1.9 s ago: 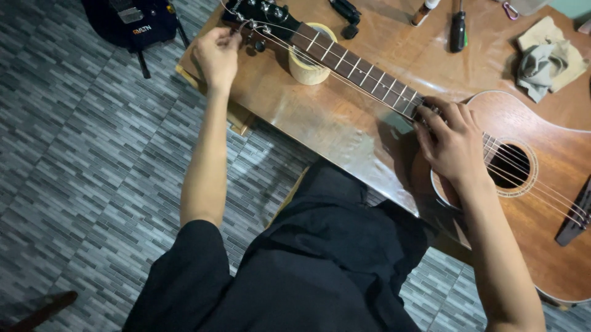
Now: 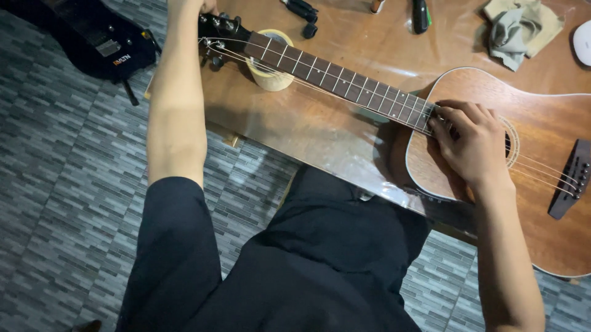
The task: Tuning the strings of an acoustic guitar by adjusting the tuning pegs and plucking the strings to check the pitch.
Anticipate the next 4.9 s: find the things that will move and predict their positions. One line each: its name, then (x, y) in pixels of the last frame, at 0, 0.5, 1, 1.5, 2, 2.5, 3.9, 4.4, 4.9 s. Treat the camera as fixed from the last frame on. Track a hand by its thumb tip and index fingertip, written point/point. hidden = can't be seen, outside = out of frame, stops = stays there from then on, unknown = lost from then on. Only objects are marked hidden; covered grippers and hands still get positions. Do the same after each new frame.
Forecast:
brown acoustic guitar: (464, 132) (466, 130) (465, 129) (465, 128) (463, 128) (463, 128) (477, 144) (486, 155) (493, 161)
roll of masking tape: (271, 61) (271, 61) (271, 61) (271, 61) (271, 61) (271, 61) (299, 67) (306, 80) (302, 81)
right hand: (434, 119)/(437, 114) (433, 119)/(434, 115) (432, 121)/(438, 118) (433, 121)/(442, 117) (427, 123)/(443, 118) (416, 128)/(438, 118) (413, 140)/(424, 101) (419, 153)/(440, 108) (453, 164)/(472, 144)

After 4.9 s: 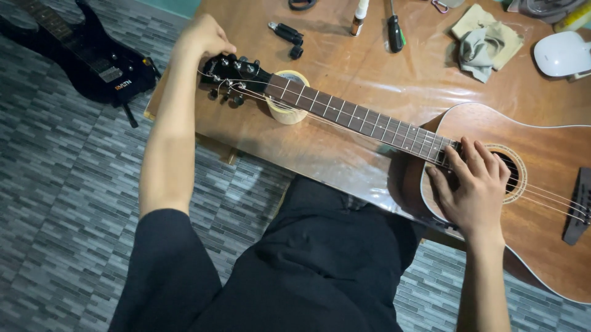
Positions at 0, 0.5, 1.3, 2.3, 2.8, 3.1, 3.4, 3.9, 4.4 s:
left hand: (235, 47)/(230, 48) (242, 56)/(227, 45) (228, 52)/(241, 56) (221, 50)/(241, 54) (236, 55)/(238, 54) (227, 49)/(241, 59) (237, 55)/(240, 54) stops

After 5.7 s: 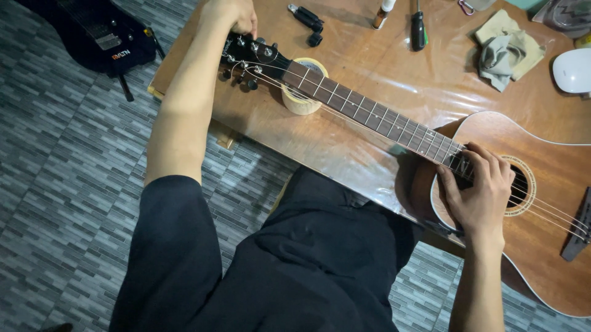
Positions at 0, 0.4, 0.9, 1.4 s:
left hand: (240, 27)/(255, 40) (255, 37)/(253, 32) (249, 27)/(256, 39) (253, 33)/(259, 36)

